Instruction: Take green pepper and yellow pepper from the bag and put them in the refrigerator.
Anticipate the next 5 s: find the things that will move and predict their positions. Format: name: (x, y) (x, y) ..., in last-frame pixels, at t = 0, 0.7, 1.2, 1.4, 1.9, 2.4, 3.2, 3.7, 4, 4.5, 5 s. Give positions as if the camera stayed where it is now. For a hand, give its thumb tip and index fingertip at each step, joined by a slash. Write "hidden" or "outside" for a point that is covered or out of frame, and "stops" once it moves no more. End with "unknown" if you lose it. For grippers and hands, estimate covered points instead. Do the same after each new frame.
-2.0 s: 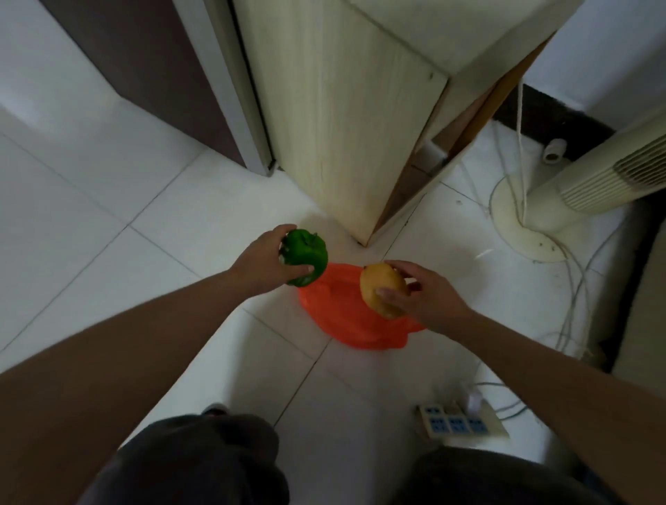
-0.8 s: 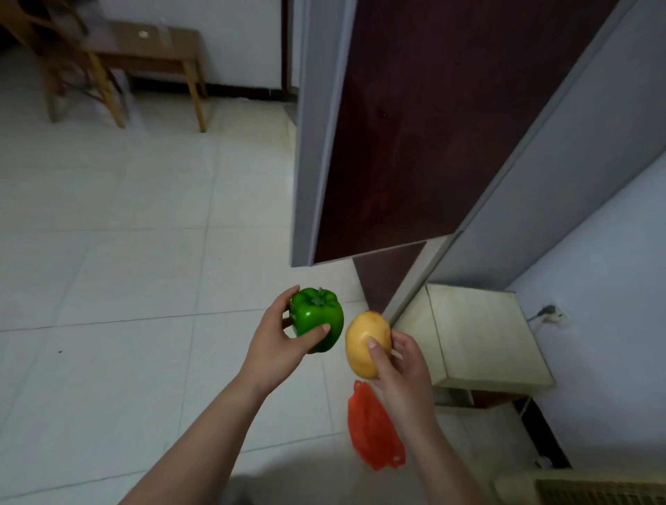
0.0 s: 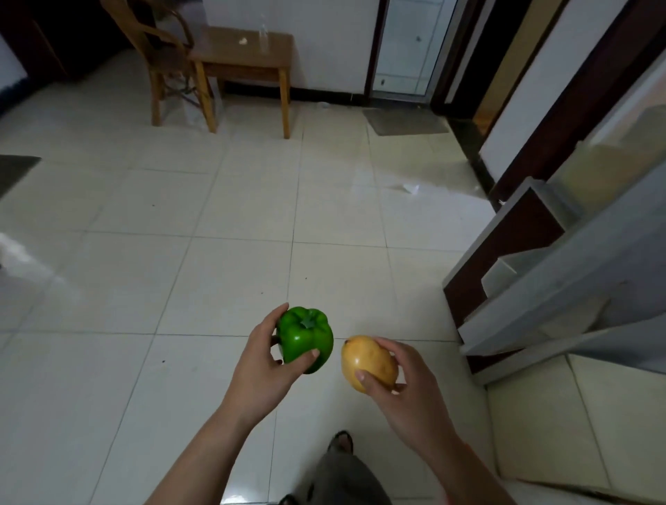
green bell pepper: (305, 338) (329, 155) (435, 109) (490, 101) (594, 112) (642, 130) outside outside outside outside outside
yellow mango-shaped fruit: (368, 363) (370, 163) (461, 100) (510, 77) (618, 78) outside outside outside outside outside outside
left hand: (315, 353)/(291, 303) (335, 160)/(322, 133) (439, 111)/(435, 91) (490, 106)/(496, 87) (592, 115)/(608, 100) (636, 136)/(655, 120) outside outside outside outside outside
right hand: (359, 374)/(372, 340) (363, 177)/(376, 159) (453, 128)/(469, 117) (500, 121)/(520, 111) (597, 137)/(628, 124) (652, 157)/outside outside outside outside outside outside

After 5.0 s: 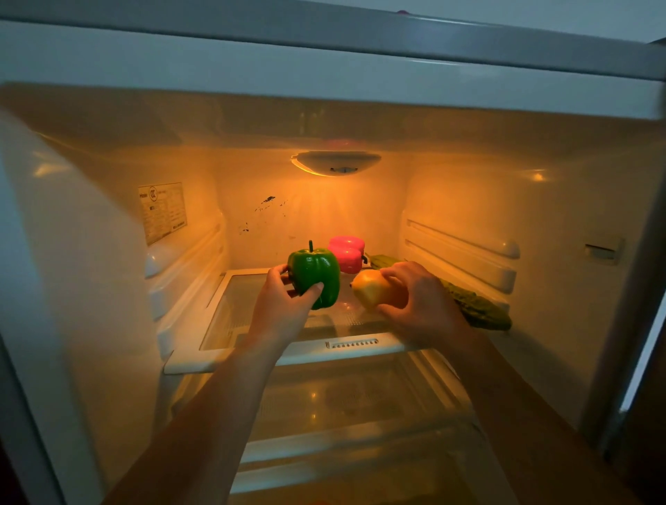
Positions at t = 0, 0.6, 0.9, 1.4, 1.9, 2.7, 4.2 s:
green bell pepper: (314, 277) (358, 293) (377, 291) (392, 283) (387, 283) (386, 279) (394, 283)
yellow mango-shaped fruit: (377, 289) (360, 268) stops
red bell pepper: (348, 254) (348, 254) (348, 254) (348, 254) (335, 254) (334, 254) (334, 284)
left hand: (320, 281)/(293, 259) (352, 309)/(341, 264) (359, 315)/(343, 264) (347, 276)/(335, 249) (338, 260)/(331, 234) (323, 278)/(332, 239) (348, 294)/(309, 254)
right hand: (375, 303)/(376, 266) (373, 298)/(384, 257) (377, 297)/(389, 258) (383, 290)/(414, 245) (383, 288)/(398, 256) (381, 286)/(398, 255) (383, 296)/(414, 252)

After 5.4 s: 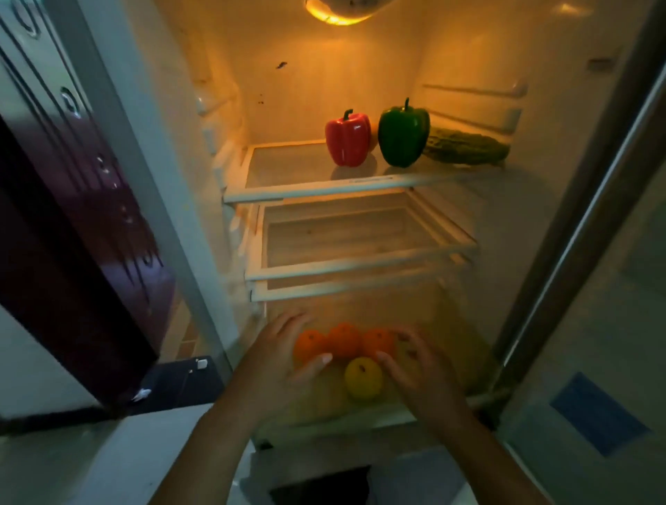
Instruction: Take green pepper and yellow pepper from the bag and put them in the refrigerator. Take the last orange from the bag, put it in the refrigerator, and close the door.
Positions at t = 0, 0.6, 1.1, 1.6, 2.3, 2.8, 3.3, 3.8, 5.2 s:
left hand: (333, 349)/(321, 305) outside outside unknown
right hand: (377, 352)/(383, 333) outside outside unknown

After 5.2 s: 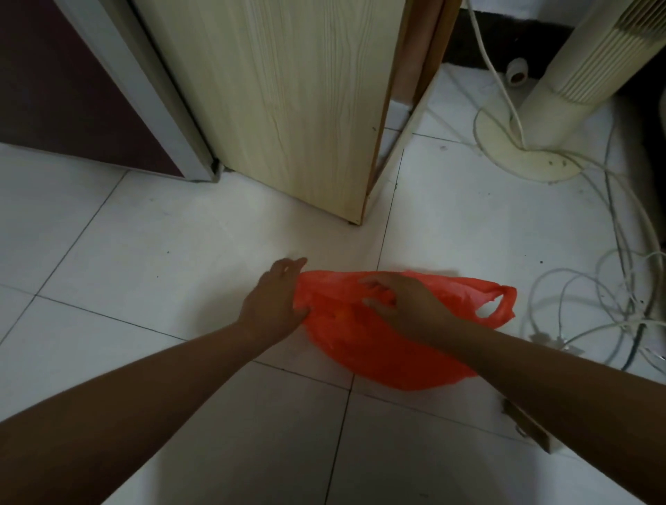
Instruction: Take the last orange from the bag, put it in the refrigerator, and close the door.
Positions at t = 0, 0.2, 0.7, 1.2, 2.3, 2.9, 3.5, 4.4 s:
red plastic bag: (393, 335) (393, 340) (386, 318) (397, 315) (408, 315) (404, 300) (400, 297) (389, 312)
orange: hidden hidden (345, 303) (345, 303) (357, 311) (348, 316) (373, 312) hidden
left hand: (311, 306)/(305, 258) (330, 320)/(342, 290) (319, 342)/(316, 285) (343, 326)/(340, 285) (326, 360)/(334, 319) (321, 366)/(331, 323) (319, 367)/(331, 324) (224, 262)/(227, 221)
right hand: (365, 296)/(359, 276) (366, 291)/(364, 277) (365, 290)/(359, 275) (390, 285)/(386, 272) (363, 324)/(359, 287) (344, 321)/(354, 292) (372, 317)/(375, 294) (444, 286)/(464, 207)

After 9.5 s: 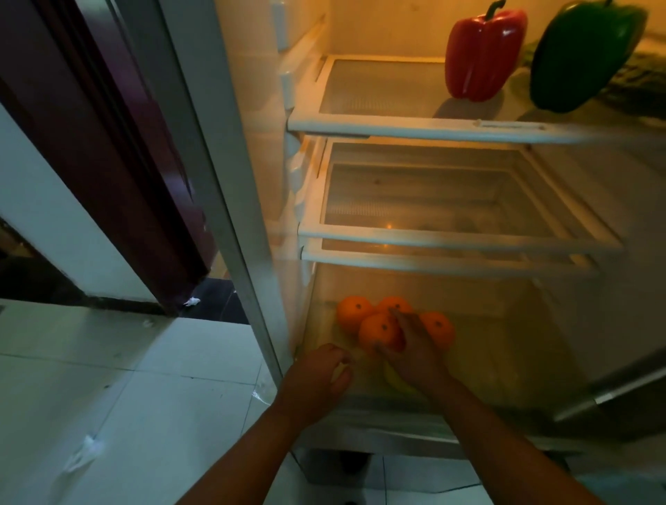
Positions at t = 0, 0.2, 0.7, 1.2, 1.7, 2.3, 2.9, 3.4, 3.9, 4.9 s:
orange: (380, 332) (379, 336) (375, 341) (362, 328) stops
clear plastic fridge drawer: (432, 349) (430, 352) (438, 354) (429, 360) (424, 365) (426, 343) (427, 338) (427, 325) (422, 294) (426, 291)
left hand: (353, 362)/(357, 355) (352, 371)/(355, 367) (353, 383)/(355, 374) (351, 388)/(349, 389) (369, 444)/(366, 413) (361, 401)/(362, 380) (351, 437)/(371, 381) (351, 422)/(368, 359) (344, 381)/(365, 320) (353, 382)/(361, 327)
right hand: (375, 343)/(391, 309) (371, 342)/(389, 314) (371, 343)/(385, 314) (383, 351)/(400, 323) (431, 446)/(438, 419) (426, 407)/(436, 391) (451, 418)/(458, 385) (435, 420)/(462, 367) (425, 366)/(452, 320) (438, 372)/(462, 331)

